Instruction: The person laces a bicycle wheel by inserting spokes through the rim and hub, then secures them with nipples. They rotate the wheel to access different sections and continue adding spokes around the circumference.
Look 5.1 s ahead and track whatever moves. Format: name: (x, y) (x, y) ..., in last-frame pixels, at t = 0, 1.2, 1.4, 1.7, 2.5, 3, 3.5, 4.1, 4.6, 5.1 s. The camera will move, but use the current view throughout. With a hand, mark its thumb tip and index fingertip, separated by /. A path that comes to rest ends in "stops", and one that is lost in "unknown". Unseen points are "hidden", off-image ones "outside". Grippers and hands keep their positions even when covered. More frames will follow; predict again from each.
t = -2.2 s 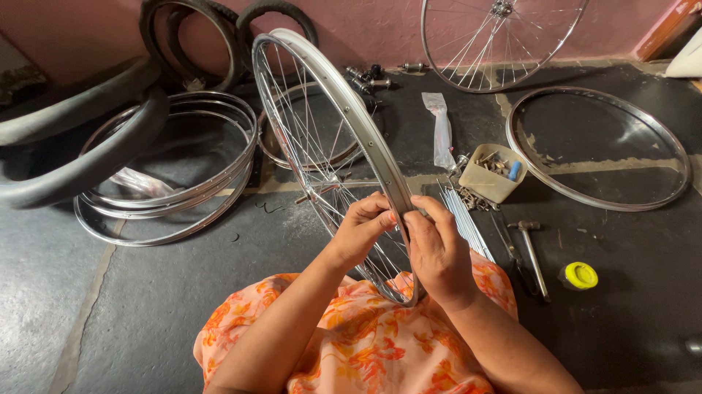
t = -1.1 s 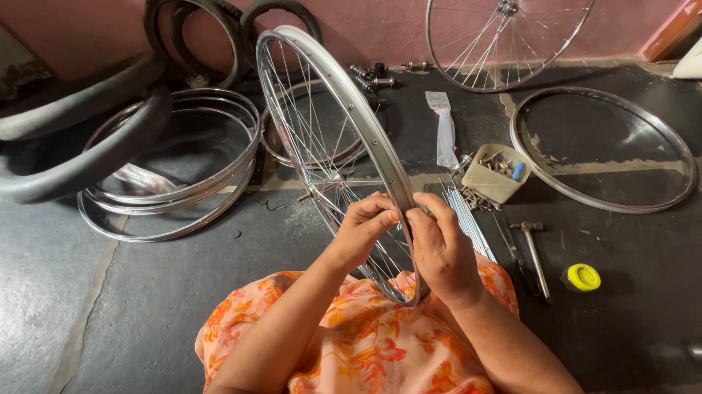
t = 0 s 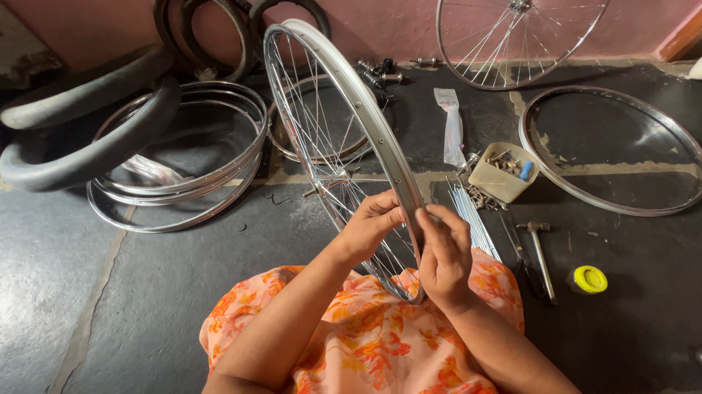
partly laced silver bicycle wheel: (343, 164) (319, 150) (287, 155) (277, 146) (297, 138) (292, 139) (311, 139) (328, 148) (328, 150) (320, 156)
thin steel spoke: hidden hidden hidden hidden (384, 152) (344, 129) (296, 101) (332, 110) (322, 135) hidden
left hand: (405, 214)/(416, 210) (339, 204)/(309, 165) (298, 208)/(249, 156) (229, 196)/(202, 129) (232, 181)/(215, 113) (221, 182)/(210, 107) (253, 197)/(239, 128) (285, 225)/(280, 154) (287, 249)/(273, 193) (311, 196)/(284, 148)
right hand: (434, 233)/(423, 213) (369, 244)/(384, 212) (333, 247)/(333, 219) (348, 189)/(351, 174) (351, 156)/(347, 152) (341, 200)/(334, 193) (320, 141)/(299, 117) (333, 138)/(336, 134) (331, 129)/(327, 122) (320, 168)/(313, 161)

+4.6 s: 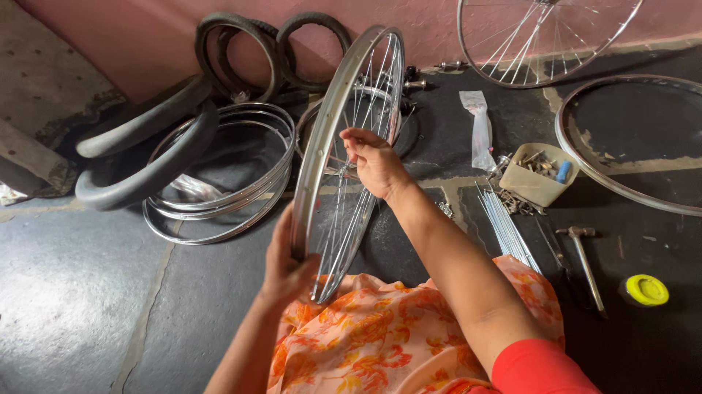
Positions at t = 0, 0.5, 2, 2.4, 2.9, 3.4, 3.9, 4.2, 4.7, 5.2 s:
partly laced silver bicycle wheel: (347, 162) (337, 169) (339, 146) (361, 153) (370, 171) (382, 171) stops
small silver spoke nipple: hidden hidden hidden hidden hidden hidden (493, 241) (439, 211) (436, 204) hidden
left hand: (311, 258)/(296, 206) (330, 208)/(303, 163) (356, 202)/(364, 163) (396, 170)/(390, 146) (401, 211)/(423, 201) (423, 211)/(426, 216) (420, 216)/(426, 216) (424, 212)/(431, 210) (431, 207)/(435, 203) (434, 204)/(438, 201)
right hand: (350, 142)/(346, 135) (341, 180)/(334, 173) (430, 232)/(432, 231) (441, 222)/(440, 220) (432, 300)/(427, 290) (434, 305)/(435, 296) (465, 266)/(469, 260) (446, 217)/(445, 206) (441, 204)/(440, 196) (447, 207)/(440, 201)

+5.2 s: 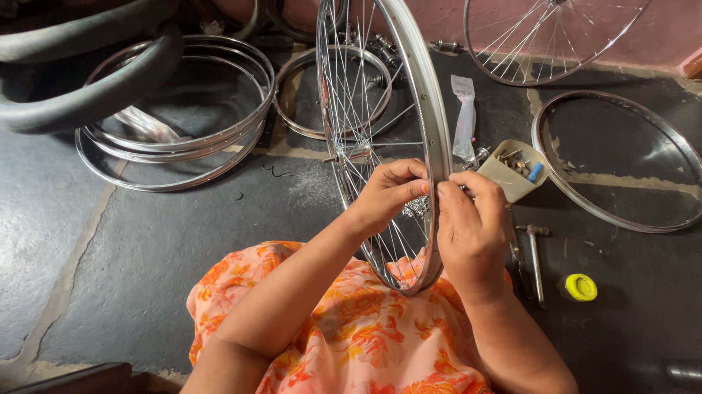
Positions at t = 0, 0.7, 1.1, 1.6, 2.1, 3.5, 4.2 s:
partly laced silver bicycle wheel: (382, 142) (382, 143) (380, 143) (384, 144) (382, 144) (374, 137) (349, 144)
left hand: (428, 186)/(431, 184) (426, 182)/(433, 181) (426, 188)/(431, 189) (427, 191)/(436, 186) (426, 188)/(435, 188) (413, 183)/(417, 177) (331, 171)/(342, 175)
right hand: (447, 192)/(443, 185) (451, 200)/(441, 181) (447, 215)/(436, 192) (450, 218)/(438, 193) (448, 220)/(444, 193) (428, 218)/(453, 183) (350, 240)/(375, 200)

